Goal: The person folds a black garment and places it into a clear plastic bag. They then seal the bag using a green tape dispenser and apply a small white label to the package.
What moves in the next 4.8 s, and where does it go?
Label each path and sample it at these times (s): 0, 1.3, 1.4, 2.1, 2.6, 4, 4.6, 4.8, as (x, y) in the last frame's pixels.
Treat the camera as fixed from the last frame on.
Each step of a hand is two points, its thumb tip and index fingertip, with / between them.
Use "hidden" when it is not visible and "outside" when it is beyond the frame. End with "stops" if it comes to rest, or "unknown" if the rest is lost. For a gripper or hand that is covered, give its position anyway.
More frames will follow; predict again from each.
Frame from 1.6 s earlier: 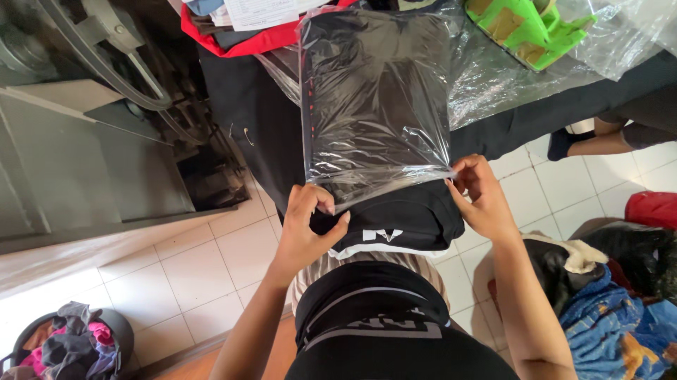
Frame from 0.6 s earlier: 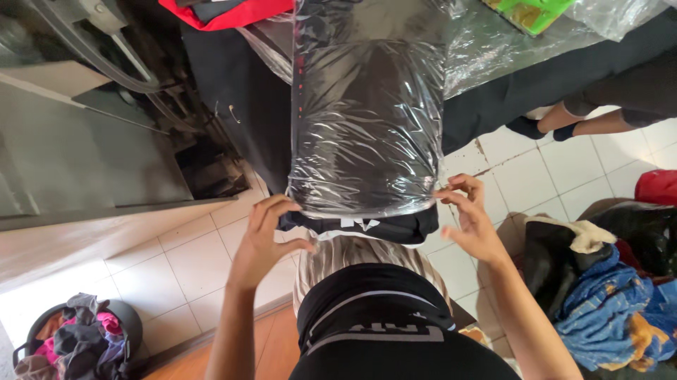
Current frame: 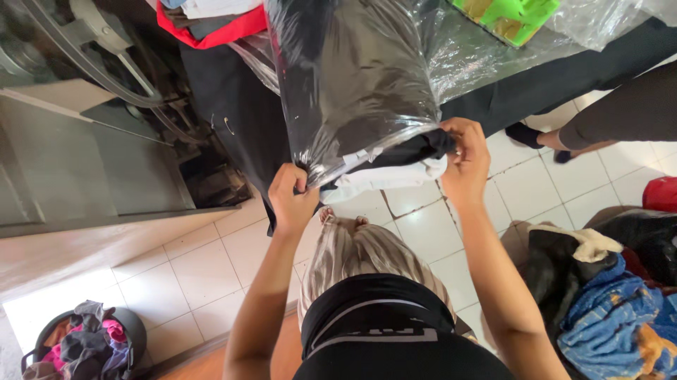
clear plastic bag: (354, 74) (355, 76) (356, 78) (364, 80) (364, 85) (435, 76) stops
stack of folded black and white clothes: (360, 95) (364, 83) (364, 86) (366, 88) (365, 92) (432, 80) stops
left hand: (307, 185)/(297, 188) (395, 153)/(420, 127) (396, 152)/(424, 127) (387, 185)/(393, 157) (372, 201)/(384, 185) (459, 95)/(417, 51) (544, 60)/(527, 18) (582, 44)/outside
right hand: (450, 156)/(444, 134) (442, 145)/(438, 145) (445, 152)/(442, 143) (455, 172)/(460, 158) (461, 176)/(464, 170) (510, 75)/(520, 29) (518, 56)/outside (562, 31)/outside

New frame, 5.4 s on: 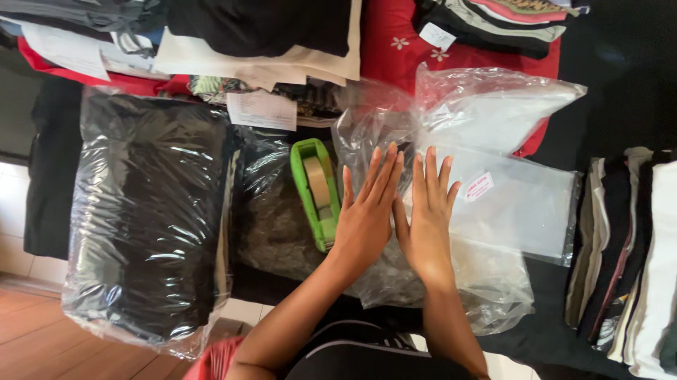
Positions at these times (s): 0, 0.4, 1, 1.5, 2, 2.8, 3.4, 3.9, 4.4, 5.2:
small white paper label: hidden hidden hidden hidden hidden outside outside outside outside (102, 70)
left hand: (387, 202)/(397, 158) (392, 204)/(405, 158) (389, 210)/(402, 166) (378, 225)/(382, 181) (177, 195)/(134, 138) outside outside outside outside (2, 27)/(33, 0)
right hand: (398, 200)/(421, 158) (403, 205)/(420, 157) (401, 209)/(414, 160) (386, 221)/(388, 177) (273, 199)/(267, 154) outside outside outside outside (98, 78)/(99, 70)

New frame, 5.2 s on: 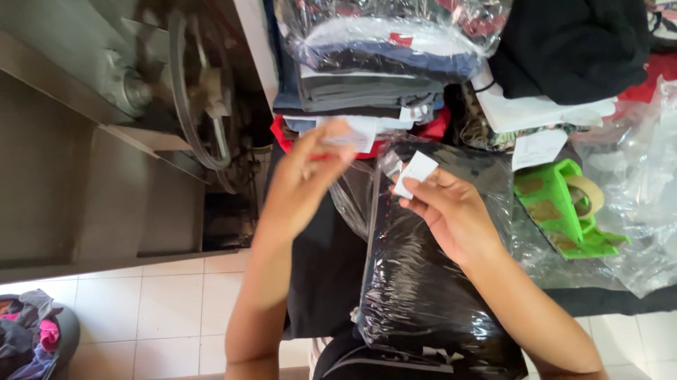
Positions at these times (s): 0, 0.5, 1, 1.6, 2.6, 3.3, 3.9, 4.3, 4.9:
small white paper label: (416, 174) (421, 209) (411, 250) (401, 239) (399, 245) (398, 238) stops
left hand: (347, 160)/(345, 127) (398, 230)/(399, 210) (393, 238)/(395, 225) (385, 233)/(389, 221) (379, 229)/(387, 215) (391, 238)/(386, 208) (398, 244)/(387, 202) stops
right hand: (415, 183)/(409, 174) (401, 226)/(429, 179) (414, 228)/(406, 188) (414, 230)/(410, 216) (413, 233)/(409, 223) (411, 224)/(409, 222) (415, 217)/(409, 215) (414, 216)/(409, 215) (440, 190)/(425, 188)

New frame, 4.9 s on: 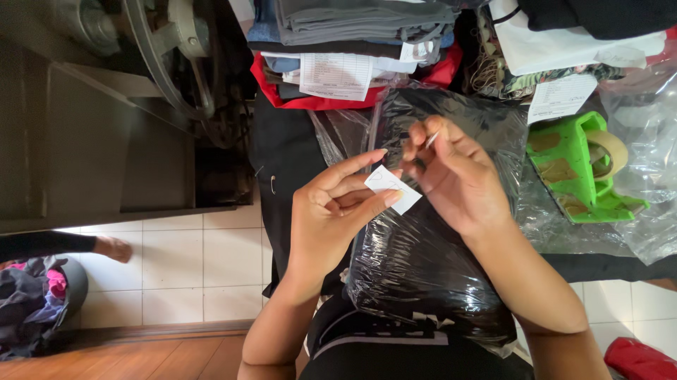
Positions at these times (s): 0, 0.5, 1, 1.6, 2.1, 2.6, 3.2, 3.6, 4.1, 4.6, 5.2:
small white paper label: (394, 189) (392, 169) (461, 166) (562, 152) (609, 145) (627, 123) (617, 123) (618, 123) (604, 120) (598, 143) (382, 215)
left hand: (391, 196)/(380, 151) (387, 169)/(393, 143) (492, 171)/(502, 143) (621, 143)/(624, 135) outside outside outside outside (655, 105)/(651, 98) (660, 151)/(659, 132) (409, 266)/(398, 238)
right hand: (442, 136)/(426, 134) (487, 135)/(438, 129) (525, 190)/(525, 192) (600, 191)/(591, 186) outside/(663, 141) outside/(655, 137) (669, 146)/(676, 124) outside/(675, 120) (626, 157)/(634, 138) (646, 160)/(638, 156) (555, 238)/(550, 222)

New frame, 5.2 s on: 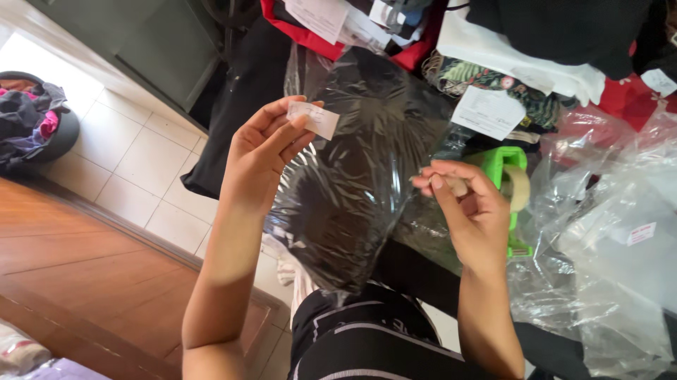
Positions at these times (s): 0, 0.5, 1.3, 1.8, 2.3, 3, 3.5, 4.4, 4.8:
clear plastic bag: (358, 169) (358, 169) (358, 169) (358, 169) (358, 169) (358, 169) (359, 159) (368, 154) (363, 165)
stack of folded black and white clothes: (358, 169) (358, 169) (358, 169) (358, 169) (358, 169) (358, 169) (359, 159) (368, 154) (363, 165)
small white paper label: (314, 119) (169, 113) (215, 152) (281, 123) (368, 121) (448, 153) stops
left hand: (293, 118)/(300, 100) (149, 88)/(160, 78) (191, 138)/(203, 133) (268, 113)/(269, 98) (346, 103)/(354, 71) (347, 153)/(356, 130) (268, 211)/(285, 170) (267, 183)/(270, 164) (254, 192)/(257, 174)
right hand: (434, 184)/(435, 167) (222, 193)/(205, 166) (213, 186)/(212, 165) (239, 176)/(244, 161) (374, 125)/(380, 119) (453, 167)/(466, 160) (319, 255)/(388, 216) (359, 247)/(377, 243) (351, 267)/(361, 259)

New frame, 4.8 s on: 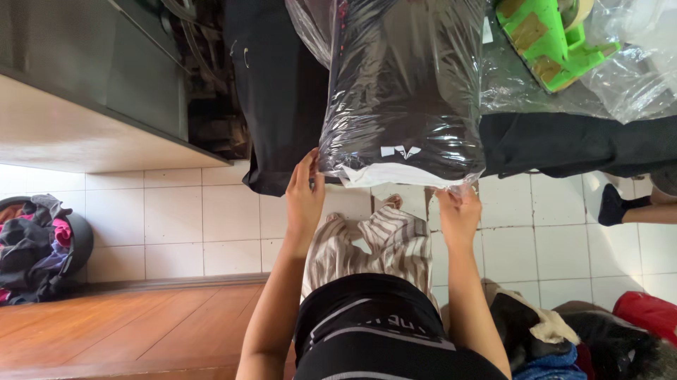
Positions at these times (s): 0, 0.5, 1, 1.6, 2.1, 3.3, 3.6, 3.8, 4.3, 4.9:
clear plastic bag: (404, 84) (401, 85) (410, 68) (438, 66) (438, 75) (408, 86) (410, 83) (409, 87) (406, 69) (391, 60)
stack of folded black and white clothes: (404, 84) (401, 85) (410, 68) (438, 66) (438, 75) (409, 82) (411, 80) (409, 84) (406, 69) (391, 60)
left hand: (318, 169)/(312, 149) (326, 172)/(316, 161) (327, 152)/(321, 137) (338, 144)/(336, 136) (348, 153)/(346, 139) (322, 180)/(322, 167) (331, 188)/(327, 184) (323, 199)/(320, 197) (365, 181)/(409, 140) (338, 165)/(372, 141)
right hand: (441, 186)/(445, 174) (420, 193)/(426, 178) (434, 160)/(430, 152) (457, 155)/(458, 144) (452, 170)/(452, 178) (492, 185)/(497, 165) (485, 190)/(496, 176) (496, 195)/(501, 190) (447, 161)/(481, 106) (425, 151)/(449, 124)

